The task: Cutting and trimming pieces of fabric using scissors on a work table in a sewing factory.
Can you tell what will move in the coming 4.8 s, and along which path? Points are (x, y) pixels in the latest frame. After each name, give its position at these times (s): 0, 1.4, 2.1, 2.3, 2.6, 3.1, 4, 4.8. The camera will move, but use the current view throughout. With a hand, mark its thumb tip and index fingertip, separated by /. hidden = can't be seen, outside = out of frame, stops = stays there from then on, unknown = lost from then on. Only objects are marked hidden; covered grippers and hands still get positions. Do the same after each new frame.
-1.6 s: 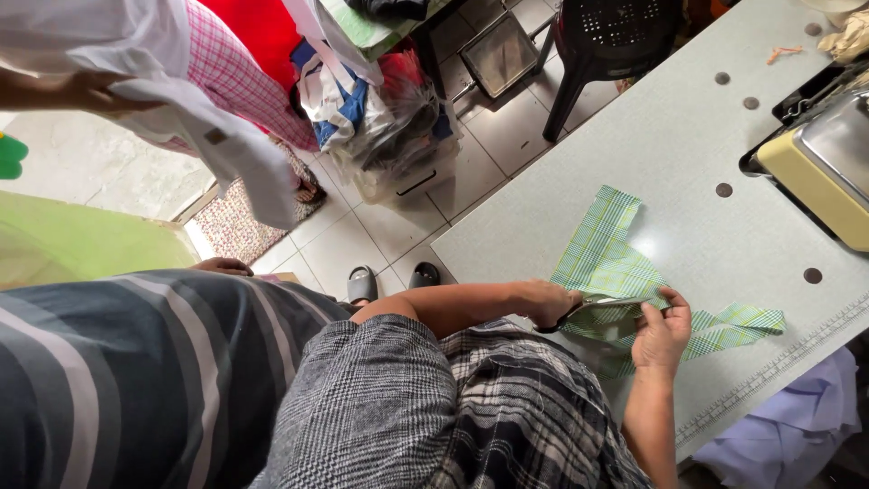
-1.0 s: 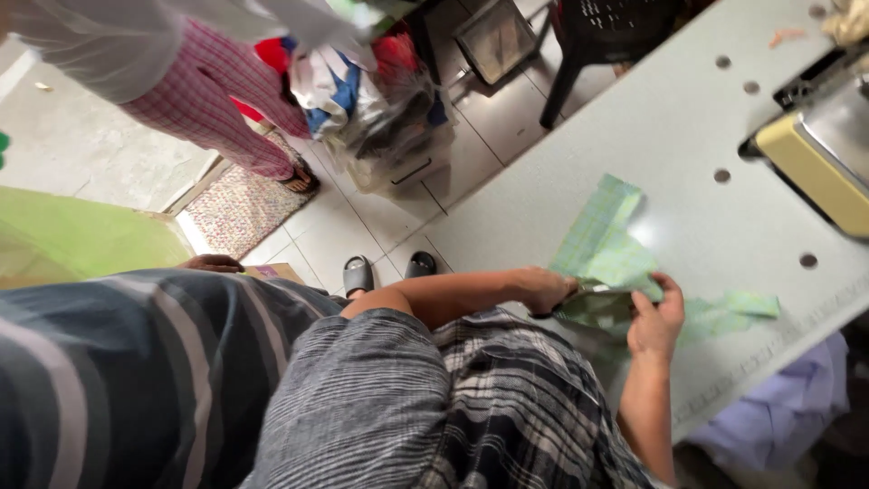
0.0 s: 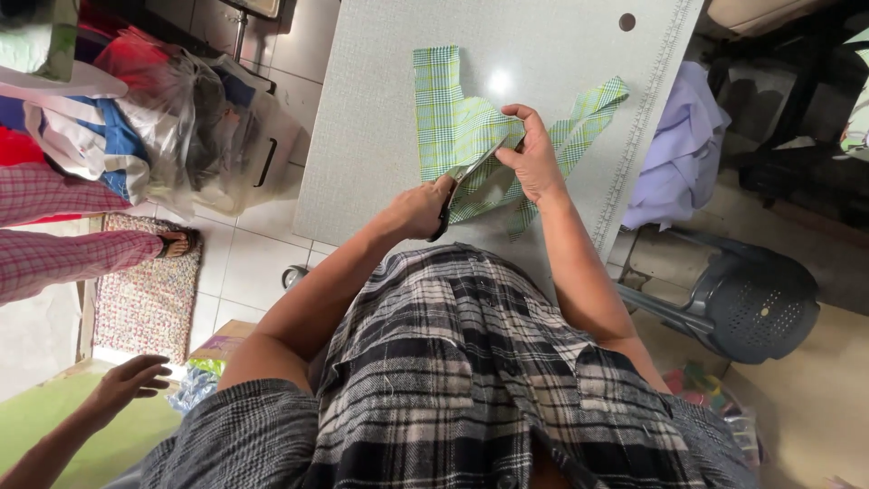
black-handled scissors: (456, 181) (474, 165) (472, 166) (459, 164) (432, 116) (489, 88) (433, 170) (458, 180)
green plaid fabric piece: (459, 125) (455, 134) (453, 129) (477, 111) (488, 110) (499, 94) (501, 52) (499, 75)
bunch of green plaid fabric strips: (584, 122) (584, 122) (584, 122) (584, 122) (584, 122) (571, 137) (575, 144) (575, 144)
left hand: (442, 221)/(445, 197) (461, 199)/(465, 176) (463, 197)/(463, 177) (445, 199)/(448, 178) (409, 159)/(423, 137) (461, 110)/(467, 100) (437, 212)/(436, 187) (458, 222)/(458, 200)
right hand: (495, 154)/(503, 110) (513, 146)/(511, 115) (513, 141)/(511, 111) (559, 115)/(562, 70) (594, 123)/(592, 84) (516, 166)/(514, 149) (504, 131)/(510, 129) (481, 157)/(498, 122)

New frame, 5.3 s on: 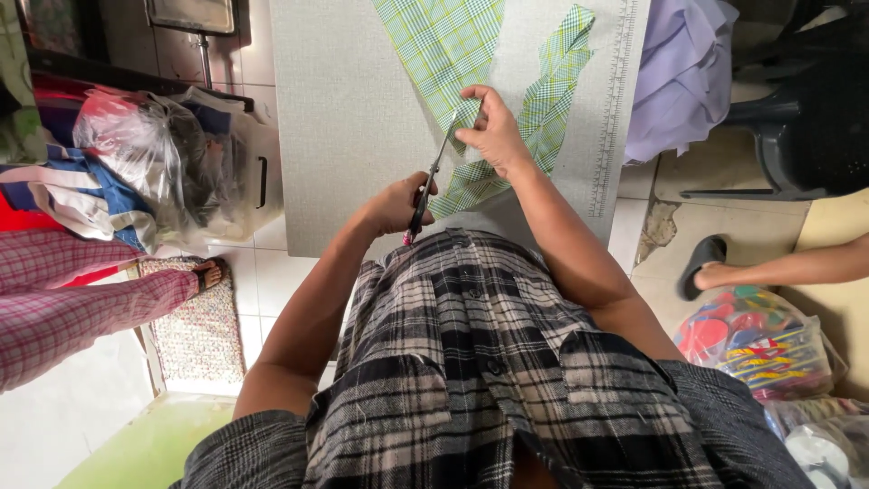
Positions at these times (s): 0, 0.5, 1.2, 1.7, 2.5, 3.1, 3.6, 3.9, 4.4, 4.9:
black-handled scissors: (432, 174) (431, 176) (434, 172) (431, 183) (437, 174) (436, 182) (442, 171) (443, 163) (445, 168) (451, 164)
green plaid fabric piece: (448, 52) (441, 65) (440, 73) (440, 87) (430, 100) (434, 109) (435, 112) (431, 113) (437, 112) (442, 110)
left hand: (428, 220)/(433, 198) (430, 221)/(431, 195) (430, 217)/(431, 191) (428, 231)/(426, 204) (443, 222)/(439, 193) (431, 228)/(429, 202) (436, 220)/(438, 196) (441, 212)/(441, 188) (437, 217)/(438, 191) (444, 208)/(447, 184)
right hand: (460, 133)/(461, 97) (458, 135)/(457, 99) (455, 144)/(461, 99) (465, 125)/(467, 95) (449, 147)/(465, 97) (472, 126)/(471, 94) (469, 132)/(472, 93) (463, 137)/(471, 94) (478, 118)/(484, 88) (487, 126)/(476, 94)

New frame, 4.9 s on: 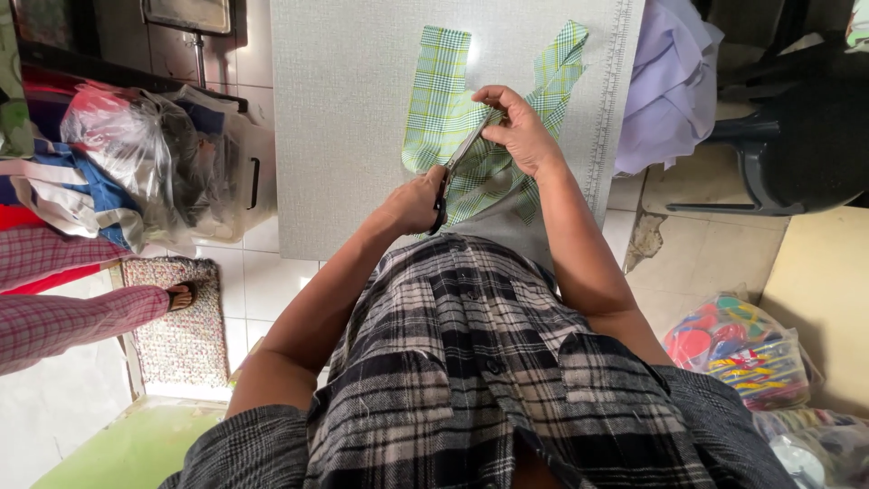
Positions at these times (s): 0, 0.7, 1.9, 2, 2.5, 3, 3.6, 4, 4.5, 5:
black-handled scissors: (448, 170) (452, 166) (415, 69) (394, 60) (416, 127) (436, 113) (422, 181) (425, 178) (424, 187) (424, 187)
green plaid fabric piece: (441, 115) (436, 114) (445, 73) (445, 73) (437, 79) (444, 66) (454, 75) (450, 77) (442, 80) (435, 87)
left hand: (440, 213)/(443, 189) (453, 209)/(453, 176) (426, 97)/(424, 76) (423, 102)/(407, 76) (402, 149)/(405, 136) (437, 146)/(432, 124) (420, 232)/(420, 204) (422, 229)/(421, 200) (417, 232)/(421, 205) (425, 236)/(422, 207)
right hand: (484, 134)/(475, 102) (485, 133)/(473, 102) (467, 161)/(455, 147) (460, 163)/(447, 148) (443, 161)/(432, 135) (434, 129)/(443, 102) (452, 136)/(457, 102) (454, 142)/(456, 109) (455, 149)/(454, 111) (450, 155)/(458, 111)

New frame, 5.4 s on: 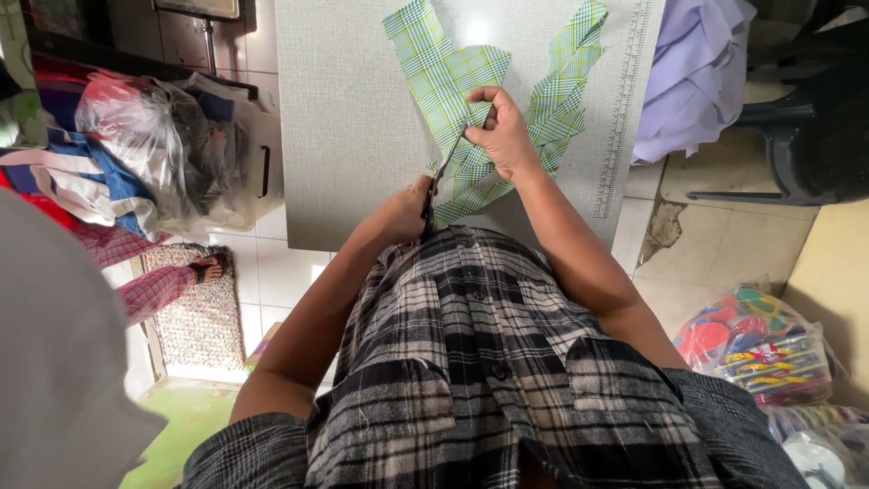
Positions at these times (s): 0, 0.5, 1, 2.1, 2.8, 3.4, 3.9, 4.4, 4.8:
black-handled scissors: (437, 178) (439, 174) (439, 174) (444, 161) (451, 160) (451, 163) (457, 155) (425, 81) (432, 47)
green plaid fabric piece: (445, 82) (443, 87) (444, 98) (444, 101) (454, 100) (450, 107) (447, 108) (457, 91) (457, 91)
left hand: (431, 225)/(433, 195) (437, 222)/(436, 193) (431, 221)/(436, 195) (441, 206)/(435, 186) (434, 197)/(440, 180) (437, 204)/(442, 185) (446, 202)/(452, 174) (410, 115)/(418, 97) (422, 89)/(430, 60)
right hand: (466, 131)/(469, 100) (466, 138)/(472, 99) (471, 132)/(479, 93) (467, 137)/(481, 97) (487, 122)/(486, 90) (482, 134)/(480, 100) (483, 136)/(476, 104) (513, 101)/(502, 84) (477, 139)/(461, 135)

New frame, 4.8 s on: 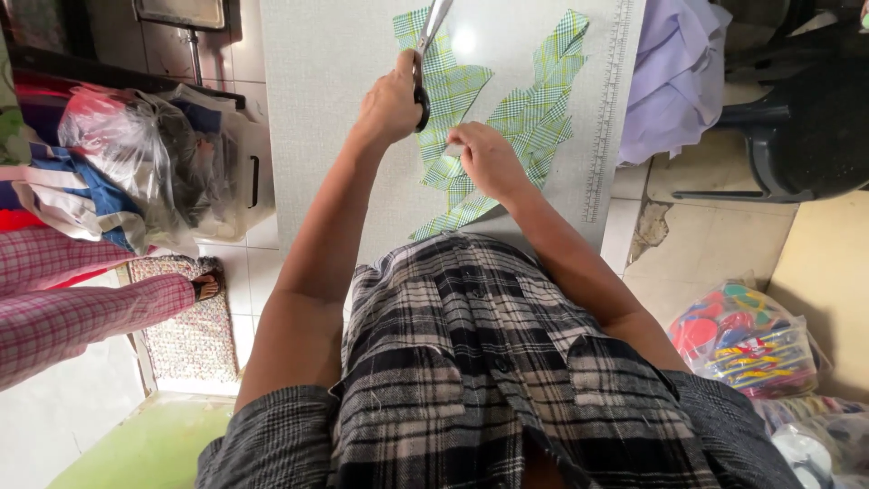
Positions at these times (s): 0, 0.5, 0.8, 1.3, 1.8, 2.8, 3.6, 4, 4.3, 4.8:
black-handled scissors: (420, 57) (401, 138) (413, 168) (418, 178) (418, 175) (421, 181) (420, 186) (418, 188) (418, 190) (427, 183)
green plaid fabric piece: (445, 88) (436, 65) (432, 60) (422, 59) (428, 71) (431, 81) (427, 84) (428, 83) (430, 91) (431, 97)
left hand: (410, 97)/(417, 69) (421, 184)/(412, 158) (429, 209)/(425, 187) (429, 219)/(426, 198) (432, 216)/(430, 194) (426, 223)/(428, 202) (421, 230)/(425, 211) (419, 235)/(424, 213) (418, 244)/(422, 220) (425, 231)/(428, 205)
right hand: (466, 146)/(450, 143) (466, 95)/(467, 92) (466, 98)/(481, 76) (450, 108)/(451, 92) (453, 109)/(472, 82) (444, 145)/(458, 113) (442, 148)/(456, 116) (444, 150)/(460, 117) (454, 131)/(456, 110) (452, 133)/(463, 103)

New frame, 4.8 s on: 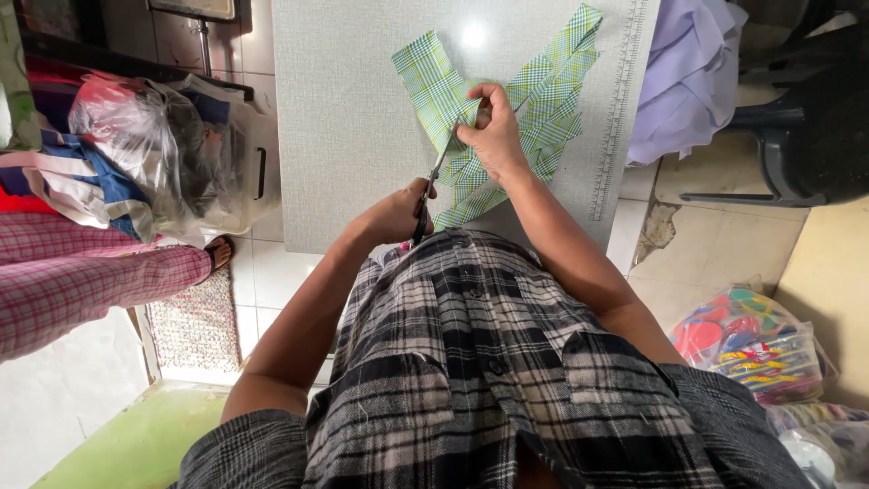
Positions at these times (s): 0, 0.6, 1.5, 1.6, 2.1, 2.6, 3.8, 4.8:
black-handled scissors: (432, 179) (435, 178) (437, 182) (440, 175) (441, 173) (449, 161) (391, 106) (400, 95)
green plaid fabric piece: (437, 92) (437, 103) (446, 106) (445, 107) (446, 107) (451, 102) (465, 103) (394, 110)
bunch of green plaid fabric strips: (543, 111) (543, 111) (543, 111) (543, 111) (543, 111) (543, 111) (533, 131) (543, 158)
left hand: (429, 227)/(432, 202) (433, 227)/(437, 198) (432, 223)/(438, 194) (440, 222)/(438, 190) (446, 223)/(441, 191) (448, 213)/(448, 183) (387, 150)/(376, 109) (374, 109)/(394, 104)
right hand: (458, 130)/(469, 100) (455, 146)/(471, 109) (468, 125)/(480, 104) (466, 129)/(478, 106) (465, 138)/(480, 106) (471, 142)/(484, 108) (533, 168)/(517, 102) (574, 153)/(567, 142)

